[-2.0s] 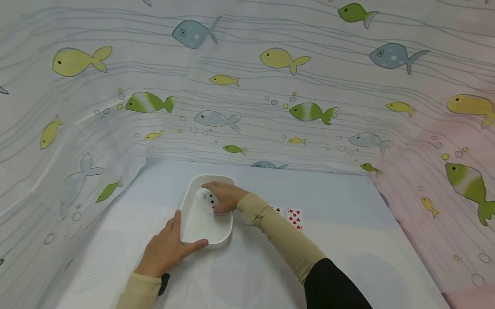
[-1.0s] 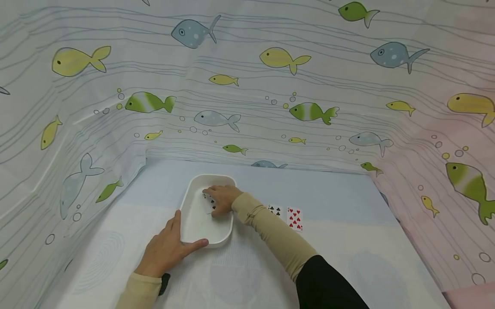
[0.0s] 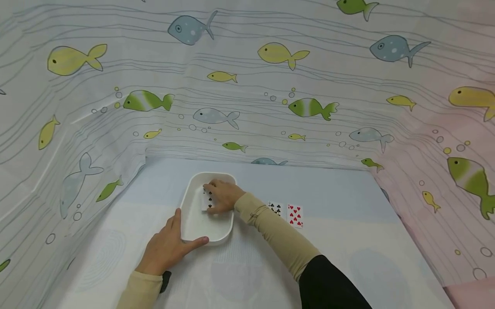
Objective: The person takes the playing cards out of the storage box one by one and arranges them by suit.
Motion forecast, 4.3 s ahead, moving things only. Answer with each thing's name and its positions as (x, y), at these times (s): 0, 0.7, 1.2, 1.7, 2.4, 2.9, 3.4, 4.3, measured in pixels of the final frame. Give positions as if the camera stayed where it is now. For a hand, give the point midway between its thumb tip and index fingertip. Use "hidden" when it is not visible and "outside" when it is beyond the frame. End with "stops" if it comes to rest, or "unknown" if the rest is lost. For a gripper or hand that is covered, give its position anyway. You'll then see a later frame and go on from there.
three of spades card: (210, 199) (211, 198) (215, 198) (223, 201) (247, 201) (266, 205) (283, 210) (312, 214)
right hand: (199, 199) (201, 197) (205, 197) (213, 200) (238, 199) (256, 203) (275, 209) (305, 214)

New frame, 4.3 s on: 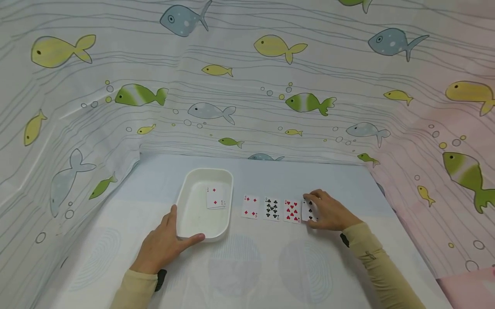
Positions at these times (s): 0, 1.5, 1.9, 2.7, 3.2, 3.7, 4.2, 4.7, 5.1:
right hand: (302, 210) (284, 201) (264, 197) (222, 192) (209, 187) (203, 193) (203, 196) stops

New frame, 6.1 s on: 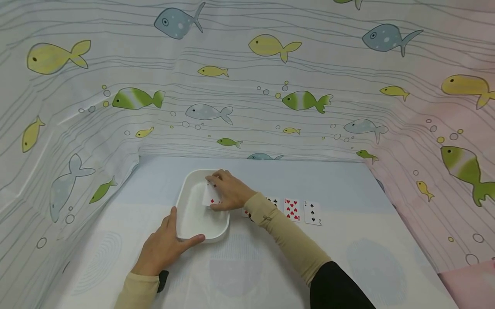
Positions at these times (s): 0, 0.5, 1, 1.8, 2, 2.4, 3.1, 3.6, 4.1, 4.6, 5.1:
two of diamonds card: (212, 195) (219, 197) (238, 202) (247, 235) stops
right hand: (203, 193) (211, 193) (229, 202) (239, 234) (238, 234) (237, 237) (236, 234) (232, 215) (221, 195) (209, 189) (205, 193)

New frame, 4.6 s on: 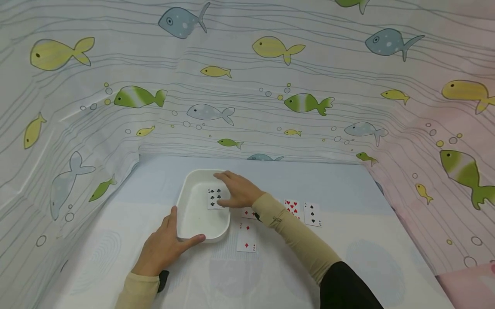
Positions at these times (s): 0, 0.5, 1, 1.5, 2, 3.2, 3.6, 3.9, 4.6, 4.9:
six of clubs card: (216, 198) (216, 198) (214, 198) (213, 199) (213, 199) (213, 194) (221, 198) (235, 202) (267, 224) (271, 234)
right hand: (210, 189) (206, 193) (206, 198) (206, 198) (204, 196) (205, 193) (213, 198) (227, 202) (259, 224) (263, 234)

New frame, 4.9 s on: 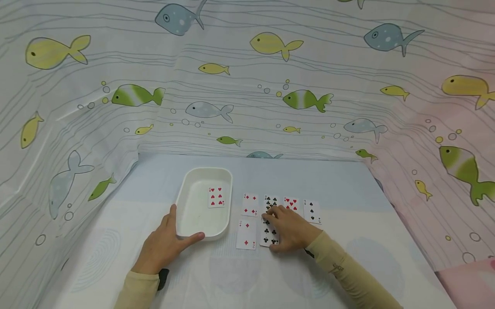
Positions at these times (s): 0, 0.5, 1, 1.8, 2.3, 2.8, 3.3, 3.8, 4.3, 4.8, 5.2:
right hand: (262, 231) (262, 235) (258, 223) (231, 191) (212, 183) (206, 191) (205, 196) (205, 196) (204, 197) (202, 197) (197, 197)

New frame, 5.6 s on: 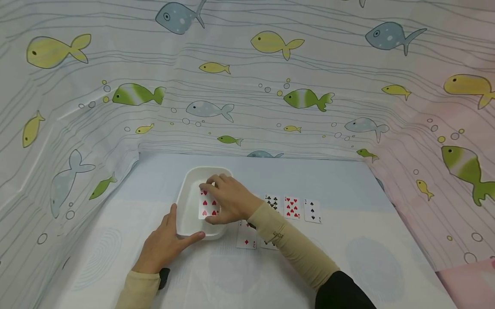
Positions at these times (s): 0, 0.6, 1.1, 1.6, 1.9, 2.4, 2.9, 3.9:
six of hearts card: (210, 204) (234, 222) (257, 226) (285, 227) (292, 232) (293, 235) stops
right hand: (197, 204) (222, 222) (246, 226) (275, 227) (282, 233) (283, 236) (283, 237) (255, 206)

